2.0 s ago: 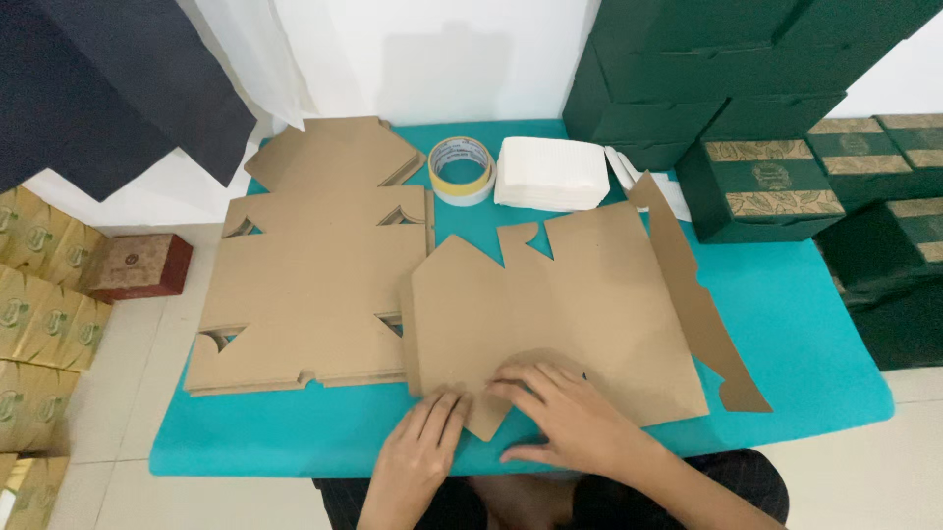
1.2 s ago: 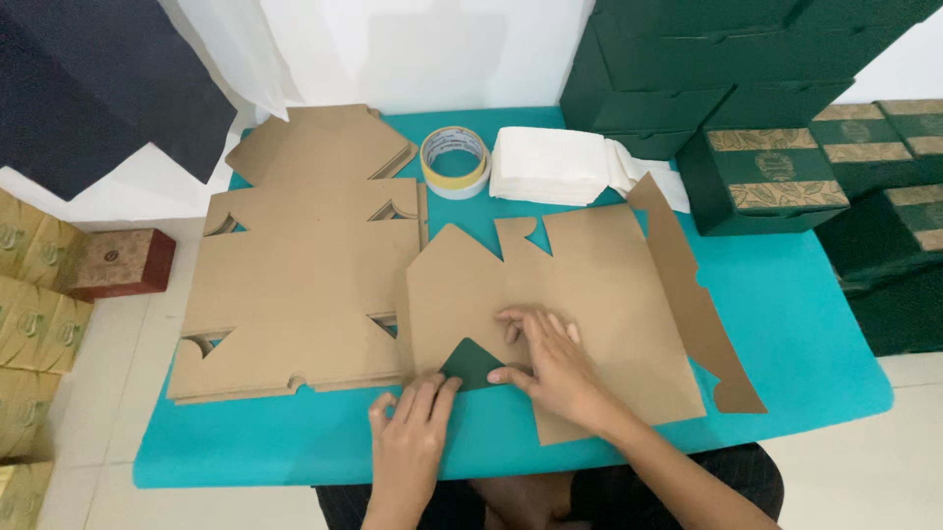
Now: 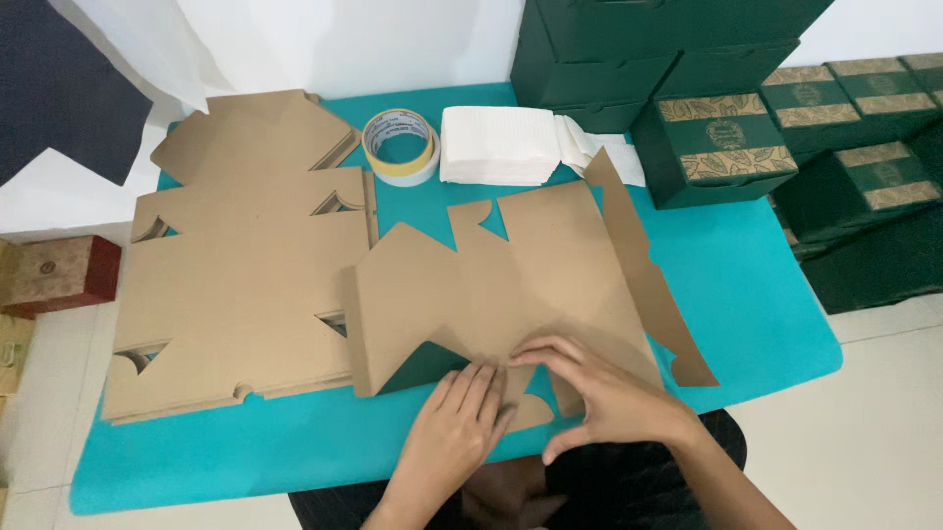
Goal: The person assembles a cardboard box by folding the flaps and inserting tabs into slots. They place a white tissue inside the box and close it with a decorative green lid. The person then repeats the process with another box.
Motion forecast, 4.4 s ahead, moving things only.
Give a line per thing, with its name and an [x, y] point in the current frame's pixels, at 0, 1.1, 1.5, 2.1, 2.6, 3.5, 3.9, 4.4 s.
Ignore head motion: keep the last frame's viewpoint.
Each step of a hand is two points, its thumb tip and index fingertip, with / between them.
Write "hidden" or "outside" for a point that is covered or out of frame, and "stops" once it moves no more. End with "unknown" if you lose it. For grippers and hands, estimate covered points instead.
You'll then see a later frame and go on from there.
green and brown foldable cardboard box: [523, 299] [528, 293] [526, 289] [520, 286] [475, 309] [476, 303] [473, 296] [474, 291]
left hand: [514, 410]/[502, 375] [509, 410]/[485, 370] [519, 410]/[497, 360] [463, 386]/[480, 357] [410, 393]/[417, 364] [540, 425]/[516, 369] [509, 372]/[506, 324] [505, 362]/[508, 347]
right hand: [539, 463]/[509, 364] [519, 357]/[517, 323] [511, 344]/[512, 294] [537, 347]/[548, 292] [562, 369]/[544, 345] [557, 446]/[543, 370] [574, 364]/[576, 327] [571, 365]/[540, 352]

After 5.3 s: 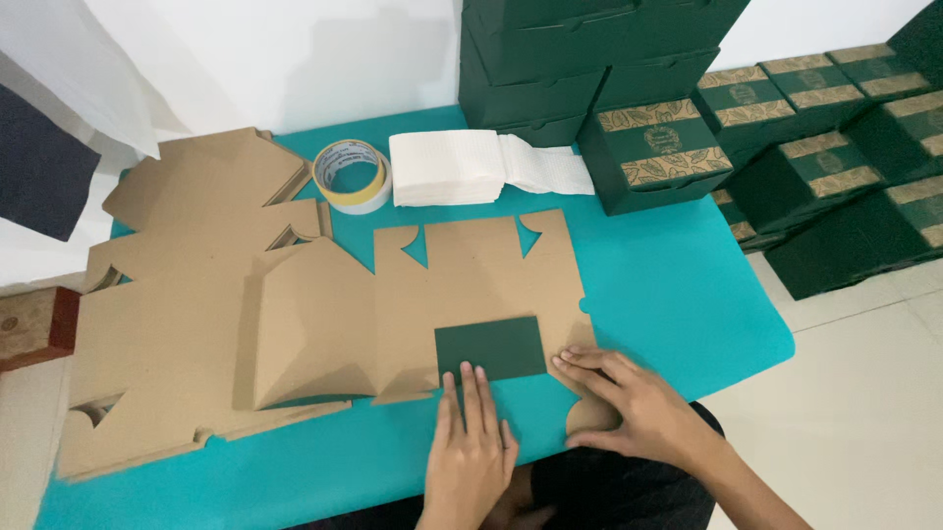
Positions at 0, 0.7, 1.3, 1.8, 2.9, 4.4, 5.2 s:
left hand: [510, 426]/[483, 372] [542, 417]/[551, 385] [560, 416]/[558, 366] [554, 415]/[557, 365] [564, 346]/[546, 303] [425, 294]/[430, 275] [438, 292]/[430, 262]
right hand: [567, 444]/[556, 360] [591, 394]/[588, 362] [569, 352]/[585, 299] [588, 353]/[617, 286] [561, 261]/[549, 255] [551, 236]/[524, 221] [501, 287]/[494, 217]

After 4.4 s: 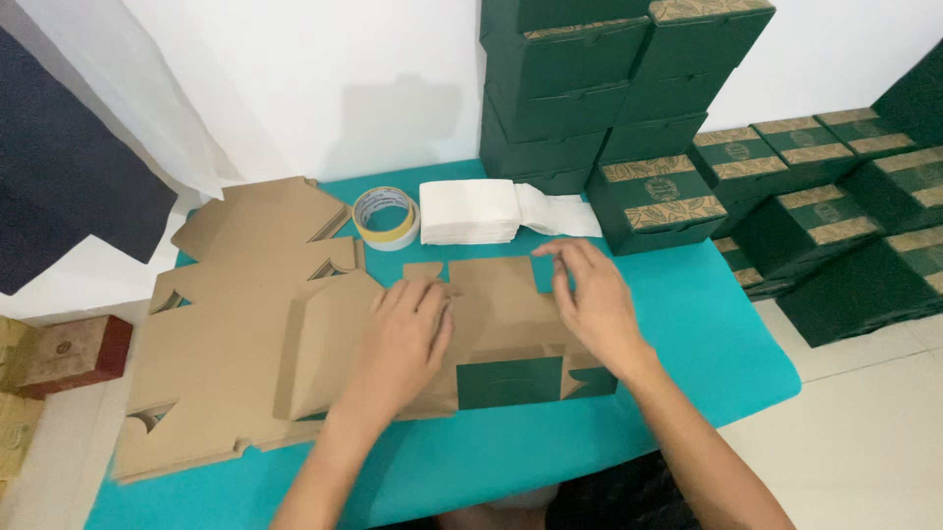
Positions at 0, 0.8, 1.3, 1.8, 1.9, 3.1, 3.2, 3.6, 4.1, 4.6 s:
green and brown foldable cardboard box: [457, 339] [454, 339] [454, 337] [460, 340] [456, 343] [455, 365] [457, 365] [447, 358] [445, 356] [461, 364]
left hand: [448, 314]/[452, 298] [457, 320]/[451, 292] [461, 322]/[448, 247] [461, 287]/[466, 269] [456, 287]/[468, 279] [498, 357]/[477, 312] [500, 359]/[474, 314] [404, 324]/[406, 283] [440, 322]/[415, 270] [448, 324]/[420, 272]
right hand: [559, 267]/[535, 253] [515, 317]/[509, 254] [507, 322]/[505, 254] [520, 279]/[508, 249] [520, 289]/[510, 269] [506, 350]/[495, 309] [511, 353]/[504, 310] [521, 375]/[515, 311] [533, 359]/[512, 308] [519, 356]/[494, 312]

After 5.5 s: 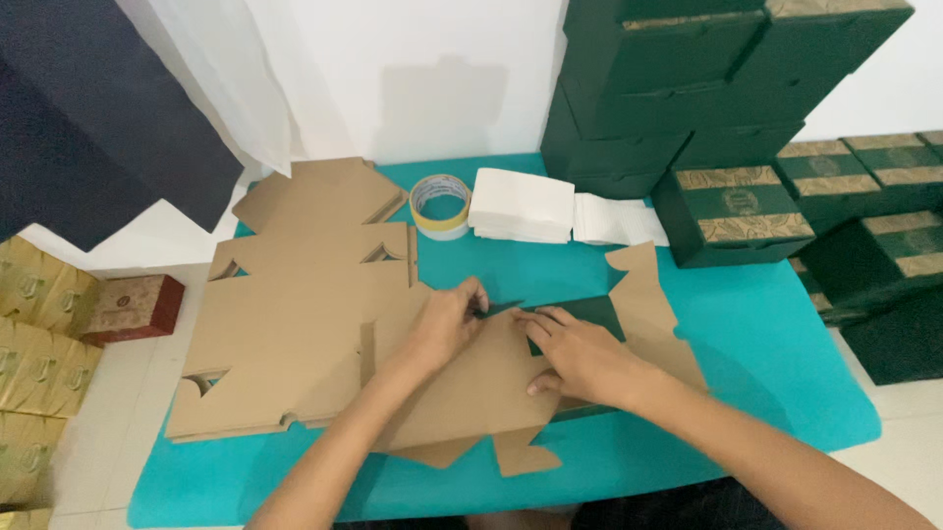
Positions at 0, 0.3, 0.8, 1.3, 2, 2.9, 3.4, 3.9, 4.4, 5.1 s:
green and brown foldable cardboard box: [519, 375] [524, 374] [521, 378] [522, 370] [577, 369] [576, 378] [578, 377] [576, 380] [578, 380] [612, 367]
left hand: [476, 321]/[481, 308] [482, 341]/[496, 329] [502, 382]/[498, 331] [416, 323]/[394, 292] [460, 328]/[447, 307] [452, 333]/[450, 319] [451, 360]/[461, 339] [447, 372]/[455, 334] [369, 404]/[359, 432] [529, 425]/[520, 425]
right hand: [528, 390]/[523, 331] [533, 395]/[523, 308] [518, 398]/[511, 328] [511, 402]/[513, 319] [529, 318]/[536, 319] [513, 339]/[508, 315] [517, 340]/[501, 332] [517, 346]/[502, 334] [597, 373]/[564, 364] [591, 418]/[573, 379]

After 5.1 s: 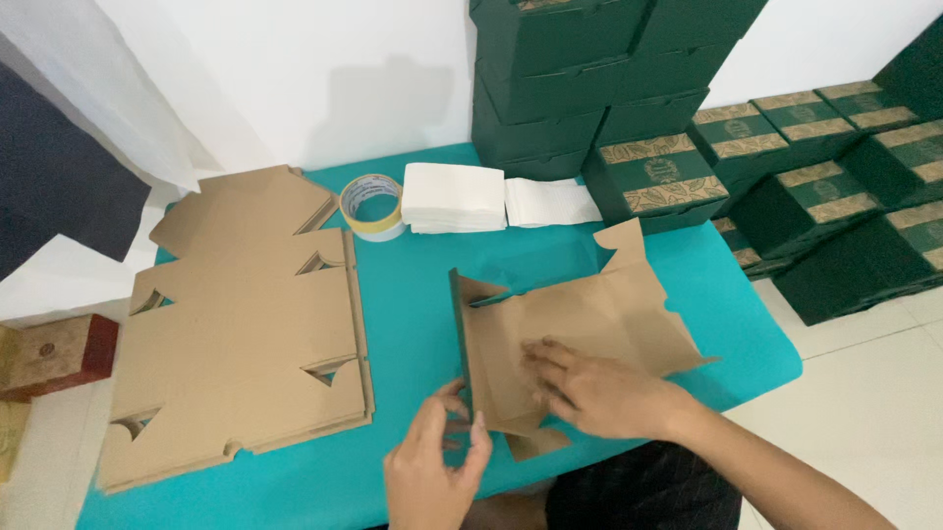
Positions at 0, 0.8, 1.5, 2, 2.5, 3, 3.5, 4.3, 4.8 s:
green and brown foldable cardboard box: [553, 346] [490, 364] [479, 352] [490, 354] [492, 351] [489, 350] [487, 349] [471, 342] [472, 341]
left hand: [475, 415]/[467, 417] [335, 417]/[341, 425] [372, 480]/[371, 450] [543, 406]/[543, 387] [549, 394]/[544, 396] [543, 390]/[534, 399] [543, 386]/[534, 395] [535, 378]/[531, 382] [445, 410]/[484, 372]
right hand: [539, 398]/[521, 363] [578, 445]/[547, 361] [576, 426]/[561, 363] [654, 401]/[652, 389] [612, 389]/[620, 380] [607, 390]/[601, 375] [603, 388]/[591, 377] [574, 377]/[566, 371] [570, 389]/[558, 361]

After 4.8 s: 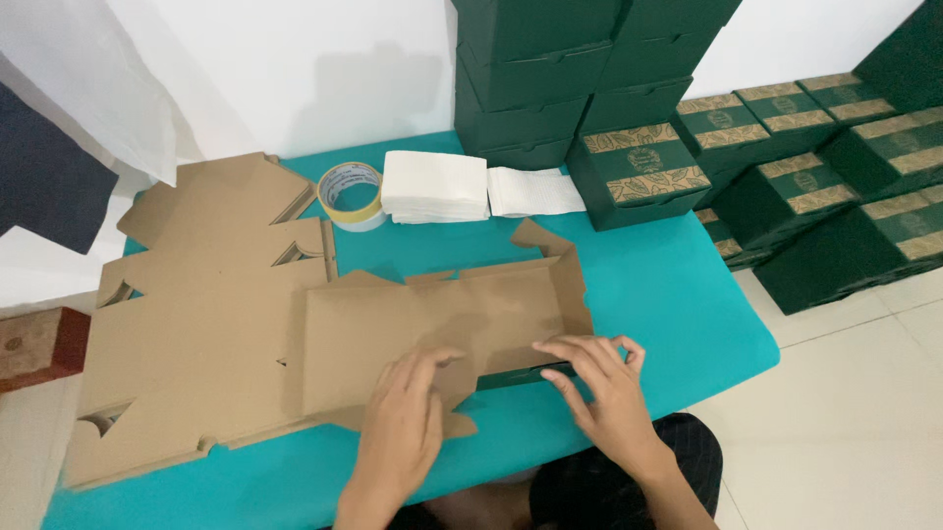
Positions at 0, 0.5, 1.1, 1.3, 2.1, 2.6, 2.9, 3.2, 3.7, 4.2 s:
left hand: [422, 396]/[461, 358] [432, 409]/[442, 412] [462, 385]/[470, 385] [460, 385]/[468, 388] [465, 385]/[465, 381] [471, 397]/[478, 392] [457, 384]/[458, 382] [457, 384]/[461, 380] [469, 396]/[470, 385] [489, 401]/[474, 393]
right hand: [548, 374]/[536, 347] [550, 379]/[536, 371] [524, 387]/[522, 385] [526, 384]/[526, 387] [521, 391]/[519, 385] [514, 387]/[525, 391] [514, 387]/[523, 392] [513, 382]/[522, 385] stops

